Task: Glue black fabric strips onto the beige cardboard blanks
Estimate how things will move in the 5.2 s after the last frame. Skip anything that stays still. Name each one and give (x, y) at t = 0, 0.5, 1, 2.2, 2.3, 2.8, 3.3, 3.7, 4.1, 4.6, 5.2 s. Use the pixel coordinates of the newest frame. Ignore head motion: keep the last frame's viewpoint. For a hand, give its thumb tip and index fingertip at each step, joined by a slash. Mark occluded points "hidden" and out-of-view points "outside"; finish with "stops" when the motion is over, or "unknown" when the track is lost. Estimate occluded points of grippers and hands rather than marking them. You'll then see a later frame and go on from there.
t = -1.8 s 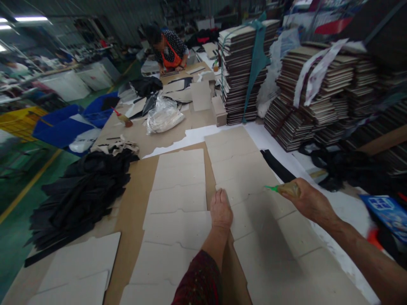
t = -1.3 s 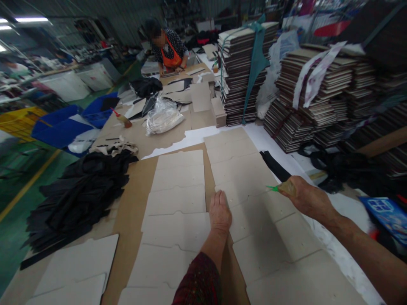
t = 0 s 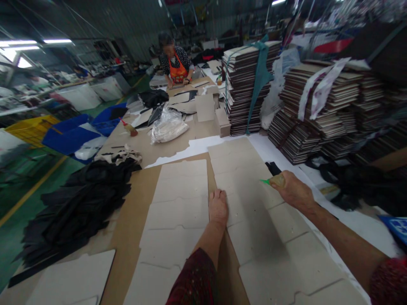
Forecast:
glue bottle with green nozzle: (277, 181) (279, 177) (274, 176) (241, 183) (243, 185) (261, 167) (265, 159) (260, 156) (264, 156) (261, 153) (236, 165)
left hand: (221, 199)/(226, 193) (220, 198)/(225, 195) (220, 198)/(226, 195) (221, 198)/(225, 194) (221, 198)/(225, 194) (219, 199)/(224, 191) (216, 192)/(220, 181) (215, 192)/(219, 181) (215, 192)/(219, 181) (216, 192)/(220, 181) (218, 190)/(222, 182)
right hand: (272, 181)/(279, 181) (274, 177)/(281, 176) (270, 176)/(278, 175) (240, 184)/(244, 182) (240, 186)/(245, 184) (254, 170)/(262, 167) (260, 160)/(267, 159) (257, 157)/(261, 155) (259, 158)/(265, 156) (257, 155)/(262, 153) (232, 167)/(237, 164)

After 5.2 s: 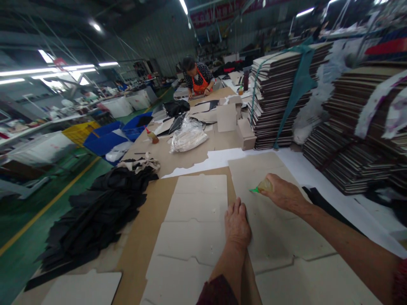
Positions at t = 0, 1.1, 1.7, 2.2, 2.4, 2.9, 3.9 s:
glue bottle with green nozzle: (265, 187) (265, 179) (250, 167) (249, 164) (250, 164) (276, 151) (285, 157)
left hand: (240, 215)/(245, 205) (242, 209)/(244, 205) (238, 203)/(240, 193) stops
right hand: (260, 189)/(267, 186) (259, 180)/(266, 178) (246, 168)/(251, 164) (247, 166)/(249, 162) (247, 167)/(251, 163) (267, 153)/(275, 150) (281, 160)/(284, 155)

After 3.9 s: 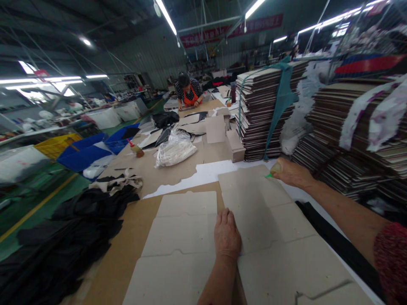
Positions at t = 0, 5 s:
right hand: (272, 174)/(276, 168) outside

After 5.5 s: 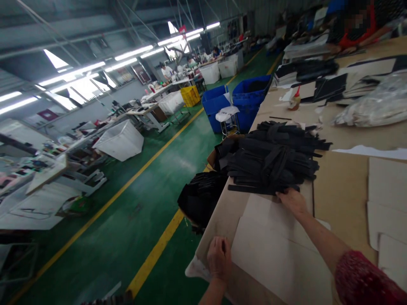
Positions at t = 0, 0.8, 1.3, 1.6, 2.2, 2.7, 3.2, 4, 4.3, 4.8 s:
black fabric strip: (254, 190) (235, 243) (238, 273) (248, 273) (272, 254) (275, 250) stops
right hand: (278, 193)/(281, 196) (262, 260)/(263, 270) outside outside (317, 287)/(316, 288) (318, 282)/(319, 283) stops

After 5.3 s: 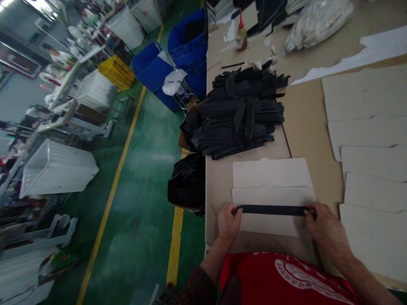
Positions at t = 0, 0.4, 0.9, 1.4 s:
left hand: (239, 210)/(237, 215) (238, 209)/(237, 213) (244, 214)/(251, 208) (242, 224)/(250, 212)
right hand: (307, 211)/(306, 208) (307, 211)/(306, 207) (306, 216)/(297, 210) unknown

